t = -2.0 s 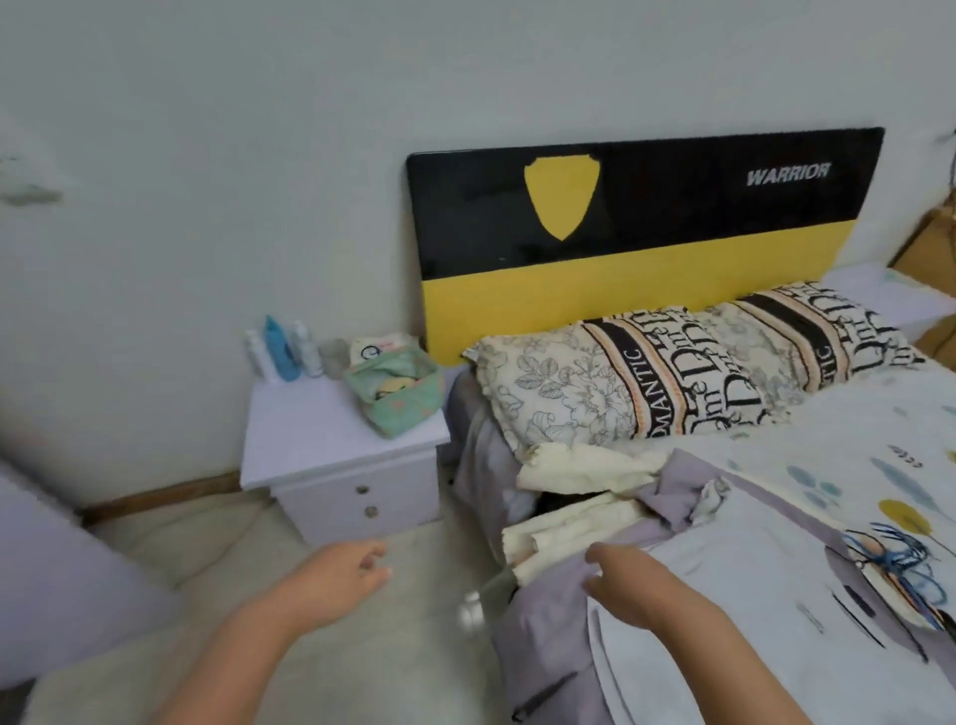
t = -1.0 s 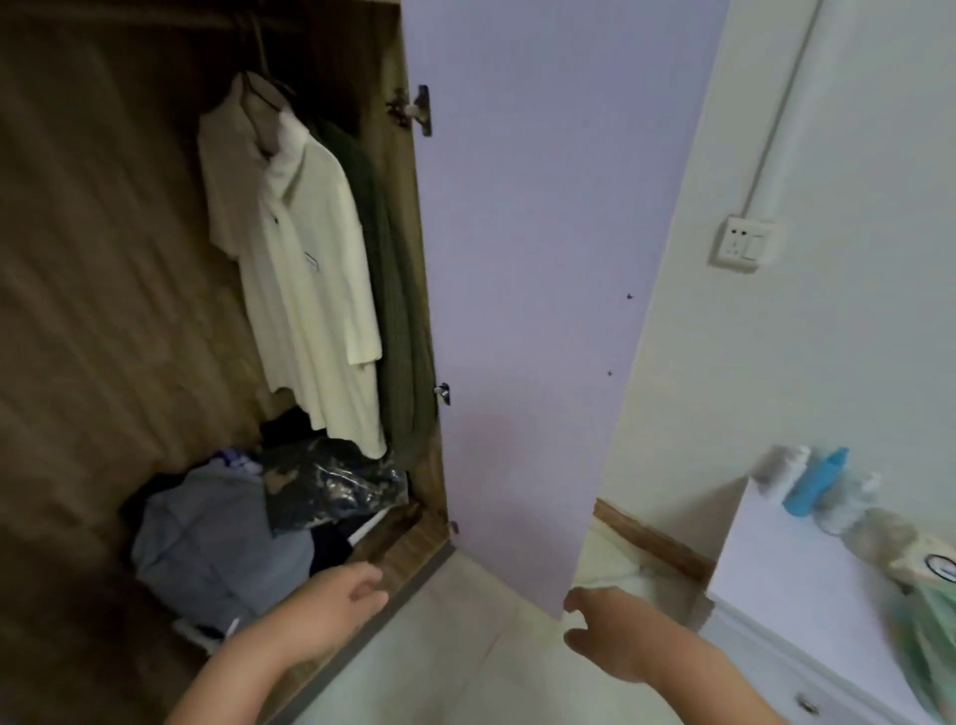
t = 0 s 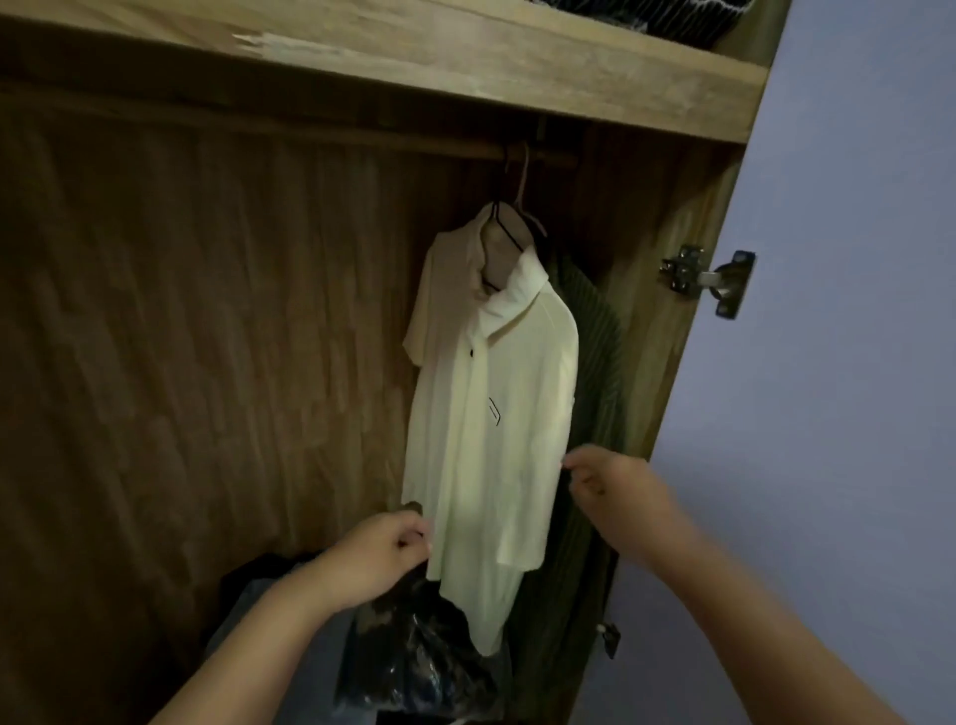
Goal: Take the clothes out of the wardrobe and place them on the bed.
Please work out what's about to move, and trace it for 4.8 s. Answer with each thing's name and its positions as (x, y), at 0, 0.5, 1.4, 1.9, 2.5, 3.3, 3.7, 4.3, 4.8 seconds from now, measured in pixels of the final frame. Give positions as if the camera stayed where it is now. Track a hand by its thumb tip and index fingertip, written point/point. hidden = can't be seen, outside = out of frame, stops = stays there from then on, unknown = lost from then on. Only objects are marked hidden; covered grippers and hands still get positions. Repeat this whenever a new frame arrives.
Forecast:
cream polo shirt on black hanger: (481, 426) (491, 414) (503, 434) (594, 656) outside hidden hidden hidden hidden
left hand: (434, 536)/(444, 525) (469, 346)/(471, 307) (455, 298)/(470, 270) (550, 407)/(535, 431) (805, 639)/(730, 630) unknown
right hand: (571, 476)/(556, 452) (515, 290)/(516, 290) (536, 307)/(520, 295) (784, 570)/(750, 557) outside unknown

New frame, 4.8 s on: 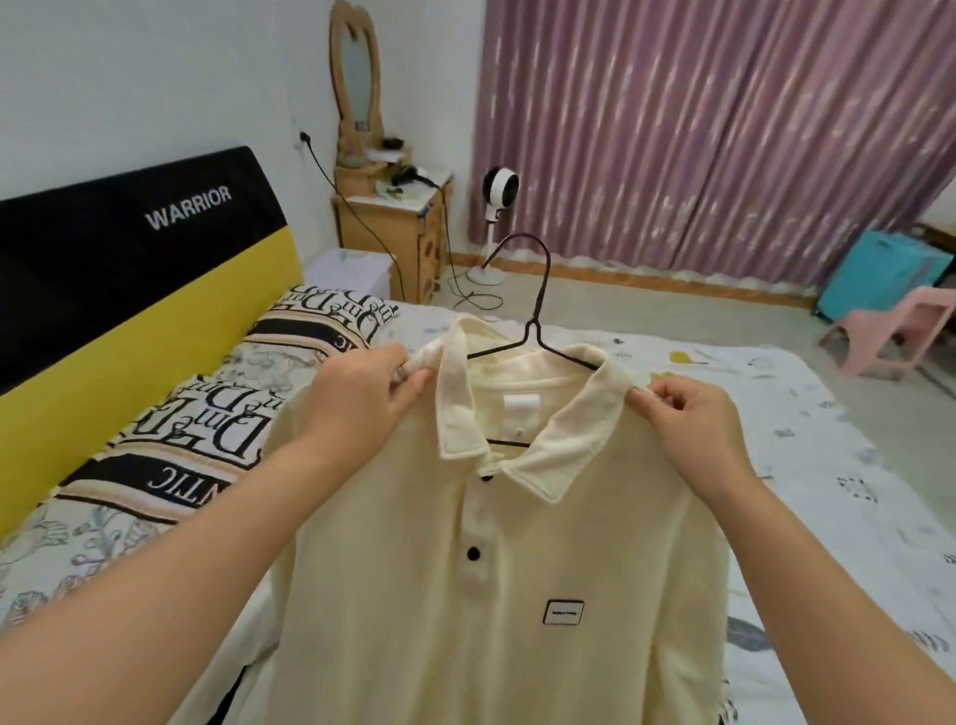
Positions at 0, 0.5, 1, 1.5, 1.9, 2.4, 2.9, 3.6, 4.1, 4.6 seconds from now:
cream polo shirt on black hanger: (493, 598) (471, 585) (462, 623) (451, 664) stops
left hand: (427, 369)/(392, 389) (439, 541)/(418, 498) (453, 535)/(431, 504) (438, 524)/(428, 526) (413, 566)/(405, 555) outside outside unknown
right hand: (625, 390)/(641, 418) (530, 439)/(538, 452) (490, 509)/(503, 486) (494, 523)/(496, 503) (492, 554)/(492, 538) outside/(480, 681) outside unknown

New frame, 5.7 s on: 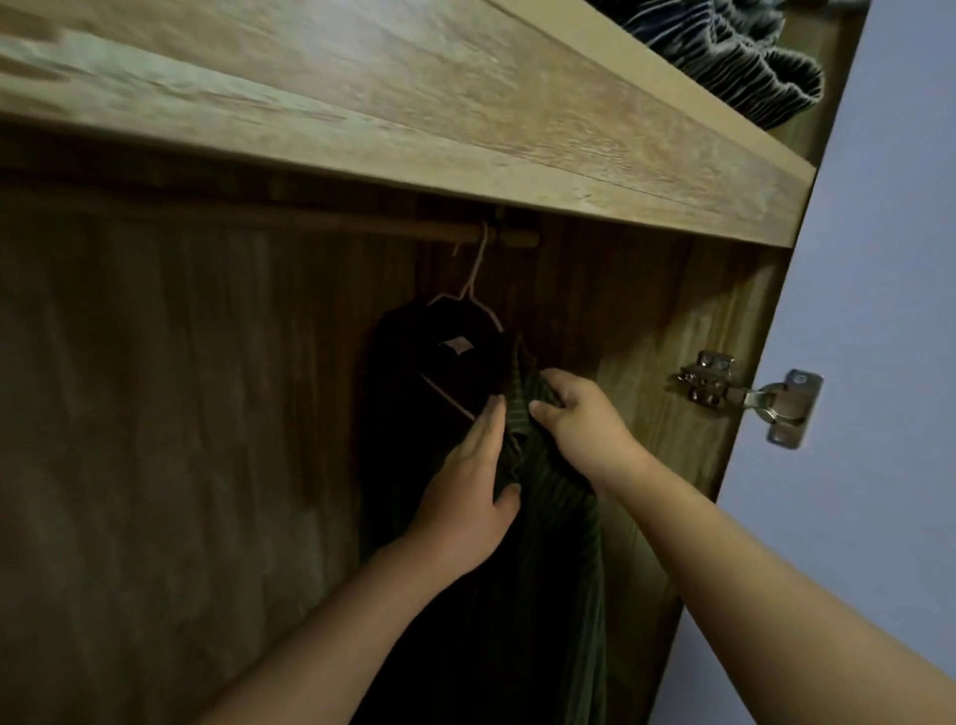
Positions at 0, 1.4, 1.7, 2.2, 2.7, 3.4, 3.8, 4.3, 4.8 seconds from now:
dark green striped shirt on pink hanger: (500, 568) outside outside hidden hidden hidden hidden hidden hidden
left hand: (523, 473)/(505, 380) outside outside unknown
right hand: (529, 398)/(506, 381) outside unknown

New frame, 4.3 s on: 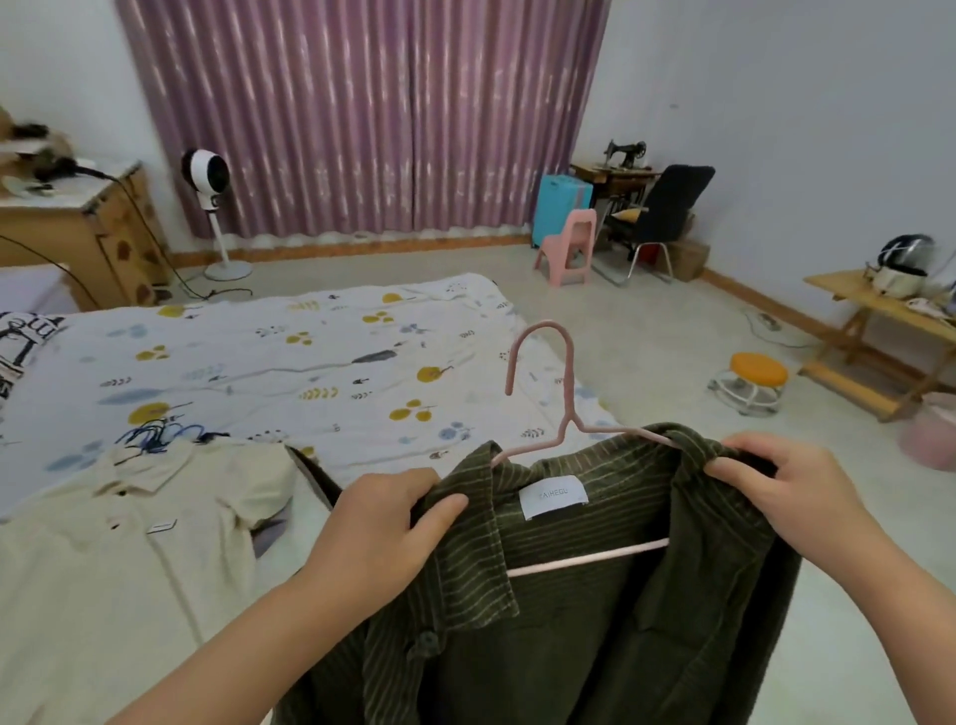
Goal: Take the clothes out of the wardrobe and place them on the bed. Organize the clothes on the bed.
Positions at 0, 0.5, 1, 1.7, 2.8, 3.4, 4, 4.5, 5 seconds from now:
dark green striped shirt on pink hanger: (560, 635) (554, 579) (496, 500) (453, 547) (485, 486) stops
left hand: (472, 491)/(435, 525) (503, 425)/(498, 447) (412, 346)/(407, 358) (393, 411)/(390, 420) (404, 436)/(399, 446) (339, 419)/(332, 429) (127, 516)/(123, 530) (67, 528)/(60, 530) (103, 523)/(91, 525)
right hand: (700, 462)/(701, 472) (644, 388)/(649, 392) (519, 328)/(525, 334) (466, 422)/(472, 400) (462, 407)/(462, 414) (402, 385)/(401, 391) (252, 439)/(253, 444) (202, 454)/(202, 451) (172, 471)/(190, 436)

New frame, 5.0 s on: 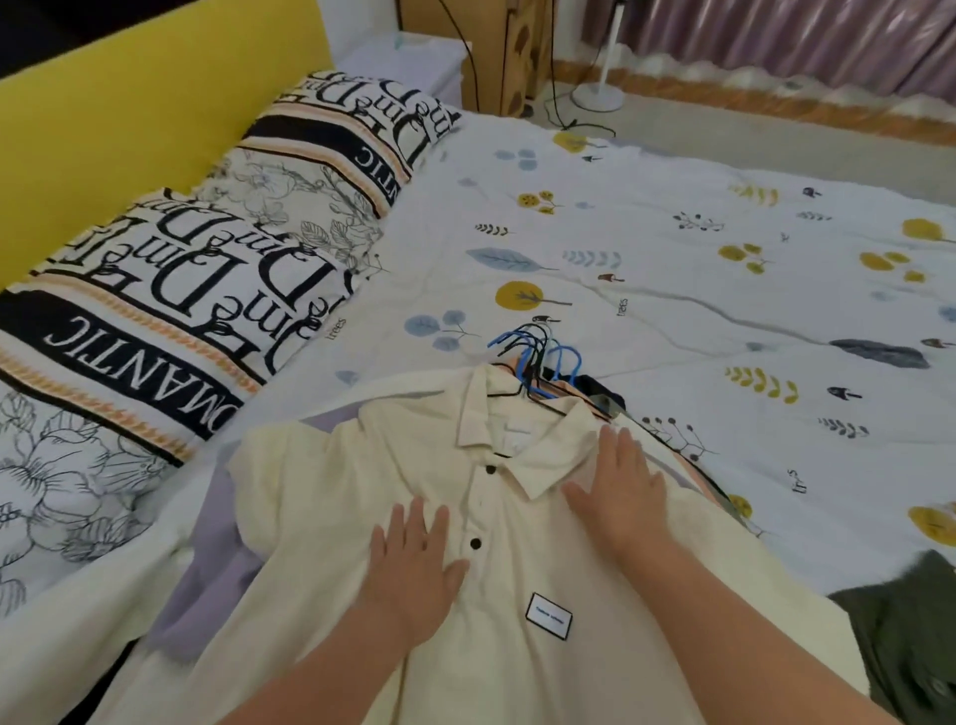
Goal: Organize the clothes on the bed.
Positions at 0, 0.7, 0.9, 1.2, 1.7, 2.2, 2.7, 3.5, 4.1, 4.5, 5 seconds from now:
cream polo shirt on black hanger: (485, 620) (476, 638) (471, 667) outside hidden hidden hidden hidden hidden hidden hidden
left hand: (472, 553)/(443, 495) (397, 488)/(398, 505) (373, 441)/(372, 411) (397, 506)/(366, 518) unknown
right hand: (568, 476)/(609, 420) (587, 488)/(593, 481) (632, 506)/(635, 524) (945, 718)/outside unknown

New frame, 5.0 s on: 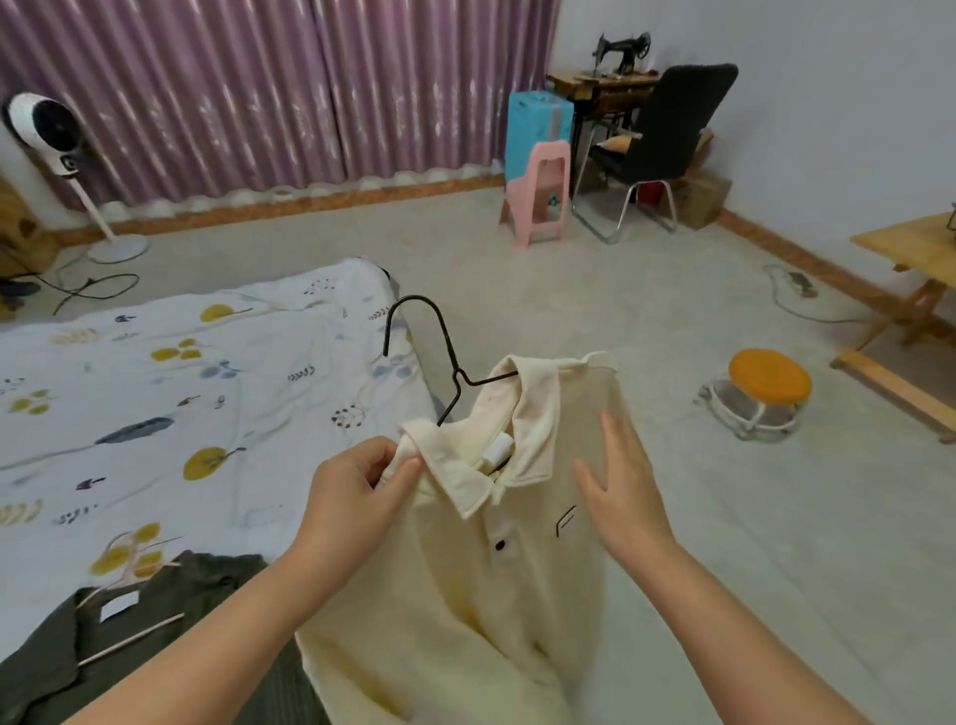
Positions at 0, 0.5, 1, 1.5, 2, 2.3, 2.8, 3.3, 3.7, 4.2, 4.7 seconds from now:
cream polo shirt on black hanger: (485, 598) (363, 531) (374, 566) (374, 566) (374, 566) (374, 566) (374, 566) (374, 566) (374, 566) hidden hidden
left hand: (414, 456)/(399, 487) (271, 474)/(265, 490) (307, 548)/(286, 532) (302, 550)/(298, 547) (210, 710)/(212, 691) outside unknown
right hand: (574, 453)/(601, 397) (401, 541)/(414, 505) (383, 569)/(398, 535) (390, 564)/(392, 561) (379, 640)/(384, 609) outside outside outside outside outside outside

